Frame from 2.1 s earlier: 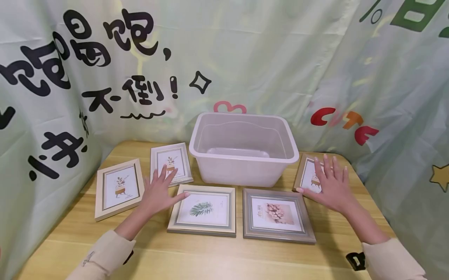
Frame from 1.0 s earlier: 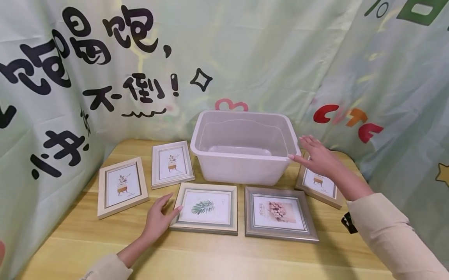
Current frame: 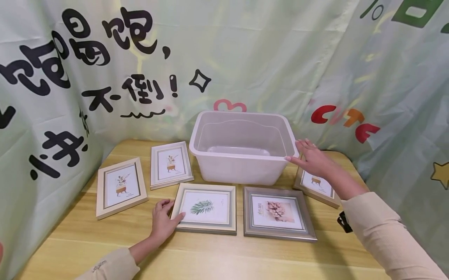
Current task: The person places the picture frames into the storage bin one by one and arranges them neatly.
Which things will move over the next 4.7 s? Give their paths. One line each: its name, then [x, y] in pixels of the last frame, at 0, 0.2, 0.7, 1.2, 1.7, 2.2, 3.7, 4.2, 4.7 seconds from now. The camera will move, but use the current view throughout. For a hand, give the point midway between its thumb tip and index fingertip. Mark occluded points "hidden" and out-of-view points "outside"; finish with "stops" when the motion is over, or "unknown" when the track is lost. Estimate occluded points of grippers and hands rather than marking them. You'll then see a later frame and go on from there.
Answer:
cream picture frame with green leaf print: [203, 208] [204, 208] [202, 207] [200, 202] [190, 195] [183, 188] [167, 146] [166, 131] [170, 110]
left hand: [182, 209] [182, 208] [180, 204] [177, 195] [167, 183] [165, 170] [154, 121] [155, 104] [160, 81]

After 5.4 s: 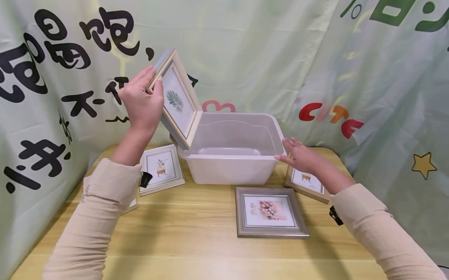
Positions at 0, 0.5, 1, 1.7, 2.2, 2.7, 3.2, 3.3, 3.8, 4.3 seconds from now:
cream picture frame with green leaf print: [175, 100] [186, 105] [194, 117] [197, 131] [196, 134] [196, 136] [196, 135] stops
left hand: [159, 71] [173, 78] [184, 98] [190, 119] [191, 124] [192, 127] [193, 131] [193, 131] [187, 126] [171, 138]

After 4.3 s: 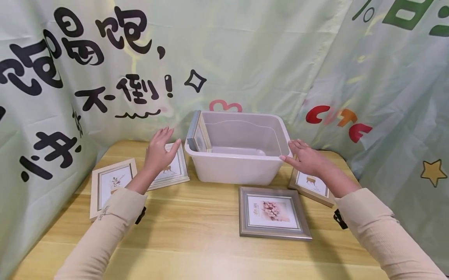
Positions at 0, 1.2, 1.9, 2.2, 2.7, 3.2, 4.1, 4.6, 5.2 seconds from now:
white picture frame with vase print: [168, 167] [168, 167] [168, 167] [168, 165] [168, 166] [170, 171] [173, 181] [175, 186] [178, 191]
left hand: [179, 135] [173, 179] [172, 187] [174, 188] [175, 191] [177, 196] [183, 208] [185, 213] [190, 219]

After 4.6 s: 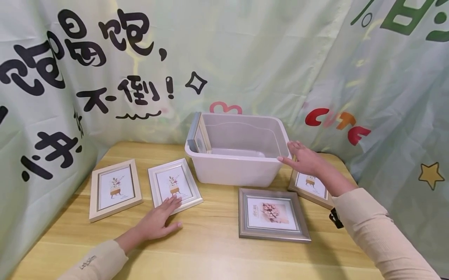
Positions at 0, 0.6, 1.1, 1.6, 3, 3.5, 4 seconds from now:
left hand: [184, 213] [190, 220] [187, 210] [165, 178] [162, 176] [159, 175] [154, 172]

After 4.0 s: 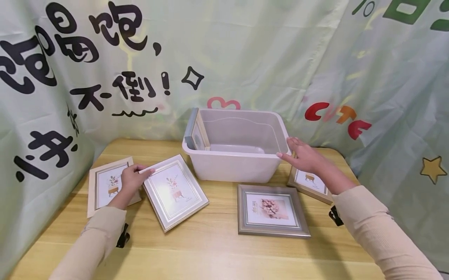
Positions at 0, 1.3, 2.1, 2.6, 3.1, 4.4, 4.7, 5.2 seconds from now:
white picture frame with vase print: [174, 191] [161, 170] [154, 155] [150, 141] [149, 130] [169, 95] [183, 93] [197, 97]
left hand: [152, 170] [139, 149] [133, 134] [128, 118] [128, 103] [144, 61] [159, 56] [178, 66]

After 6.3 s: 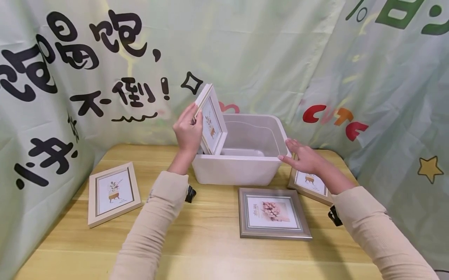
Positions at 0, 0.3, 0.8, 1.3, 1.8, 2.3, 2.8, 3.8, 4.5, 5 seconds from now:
white picture frame with vase print: [210, 123] [212, 128] [212, 134] [210, 135] [208, 136] [206, 137] stops
left hand: [201, 106] [207, 113] [210, 124] [212, 133] [210, 137] [204, 137] [203, 136] [181, 146] [166, 175] [158, 194]

